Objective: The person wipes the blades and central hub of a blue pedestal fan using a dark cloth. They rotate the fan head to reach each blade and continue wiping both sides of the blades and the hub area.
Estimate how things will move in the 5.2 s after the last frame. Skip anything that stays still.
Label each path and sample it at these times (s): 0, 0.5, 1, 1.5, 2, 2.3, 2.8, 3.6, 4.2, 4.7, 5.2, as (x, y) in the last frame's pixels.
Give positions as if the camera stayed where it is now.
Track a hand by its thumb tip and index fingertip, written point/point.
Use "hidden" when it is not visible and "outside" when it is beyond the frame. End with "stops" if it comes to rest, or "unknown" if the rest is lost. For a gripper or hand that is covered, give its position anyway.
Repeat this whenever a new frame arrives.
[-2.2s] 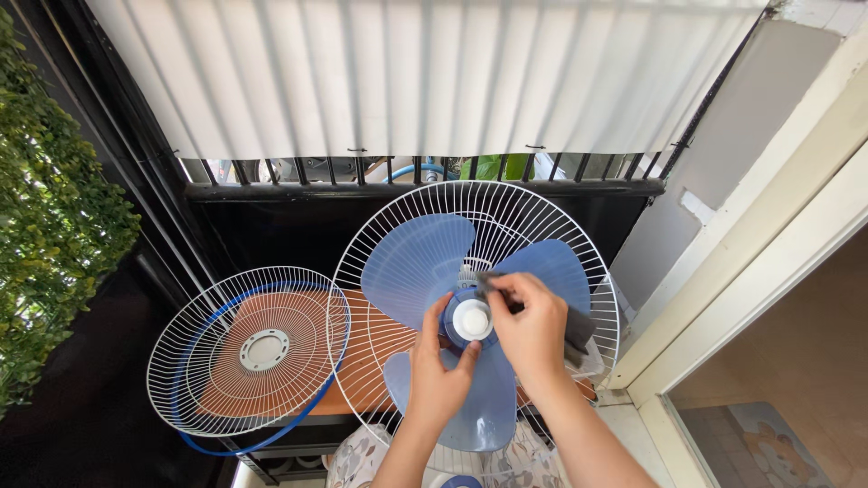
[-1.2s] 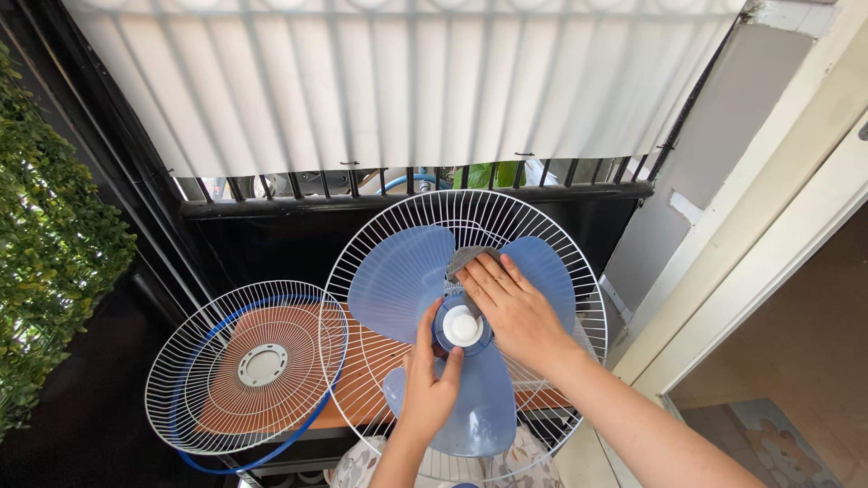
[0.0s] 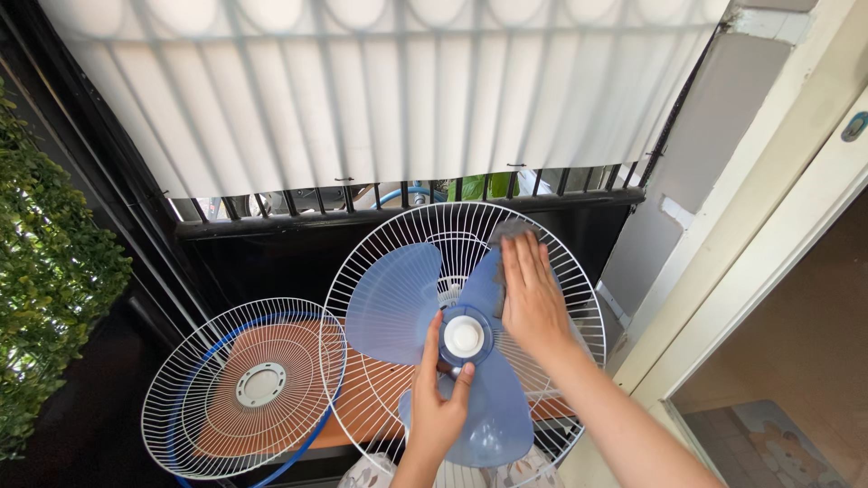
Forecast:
dark gray cloth: (510, 244) (527, 343) (487, 300) (481, 284) (534, 338) (471, 289) (551, 321) (504, 298) (497, 296) (511, 353) (475, 275)
left hand: (470, 365)/(434, 314) (466, 360)/(424, 308) (469, 364)/(429, 312) (478, 364)/(440, 312) (476, 362)/(436, 311) (486, 366)/(445, 315) (489, 360)/(442, 312) (486, 365)/(443, 315) (492, 371)/(447, 318) (476, 362)/(431, 313) (477, 365)/(436, 314)
right hand: (514, 283)/(505, 238) (547, 371)/(526, 337) (504, 338)/(482, 311) (498, 332)/(471, 296) (556, 371)/(537, 344) (488, 331)/(464, 295) (534, 365)/(544, 313) (512, 339)/(492, 294) (514, 335)/(495, 293) (548, 383)/(505, 345) (481, 312)/(462, 280)

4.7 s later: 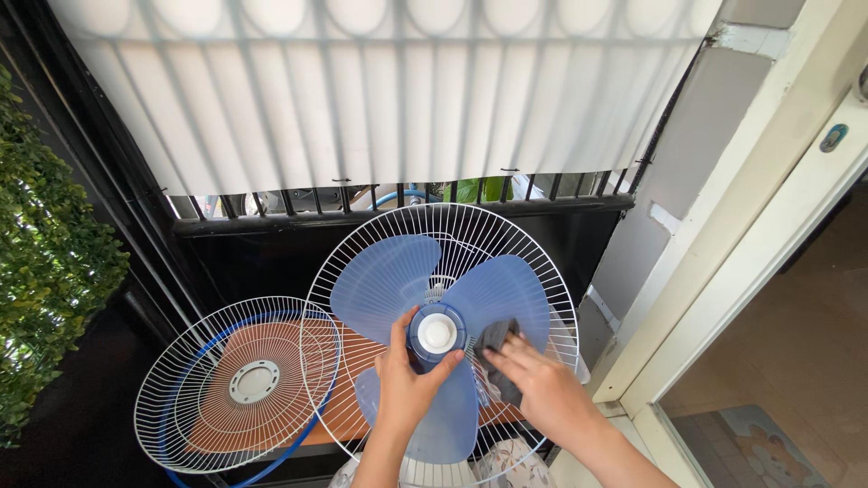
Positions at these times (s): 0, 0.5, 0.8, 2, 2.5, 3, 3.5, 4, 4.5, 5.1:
dark gray cloth: (496, 348) (461, 271) (449, 300) (506, 359) (517, 323) (518, 341) (501, 350) (522, 338) (562, 276) (463, 255)
left hand: (462, 356)/(418, 309) (462, 359)/(423, 310) (464, 365)/(423, 310) (453, 344)/(397, 318) (454, 333)/(404, 295) (448, 329)/(393, 266) (463, 325)/(402, 271) (454, 315)/(399, 271) (468, 323)/(412, 273) (483, 337)/(423, 285)
right hand: (532, 378)/(490, 341) (467, 308)/(449, 276) (469, 304)/(465, 297) (519, 340)/(511, 337) (540, 300)/(531, 296) (530, 265)/(482, 281) (501, 319)/(488, 322) (512, 301)/(511, 300) (529, 276)/(549, 251) (475, 276)/(464, 258)

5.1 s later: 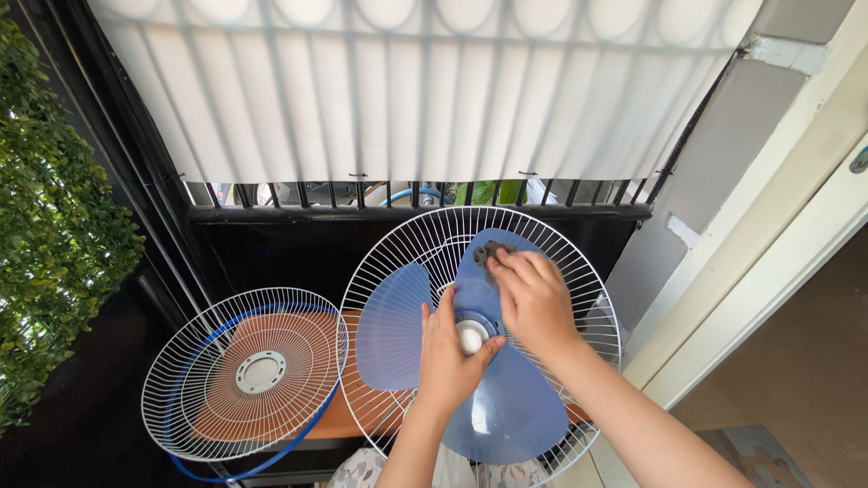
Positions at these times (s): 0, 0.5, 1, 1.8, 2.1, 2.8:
dark gray cloth: (491, 258) (475, 263) (476, 295) (465, 288) (510, 319) (611, 332)
left hand: (505, 341)/(448, 284) (497, 345)/(448, 288) (494, 343)/(449, 286) (496, 349)/(443, 293) (487, 335)/(417, 290) (490, 369)/(466, 308)
right hand: (501, 279)/(492, 260) (503, 286)/(480, 268) (517, 317)/(486, 303) (492, 313)/(466, 297) (528, 329)/(508, 314) (612, 343)/(618, 319)

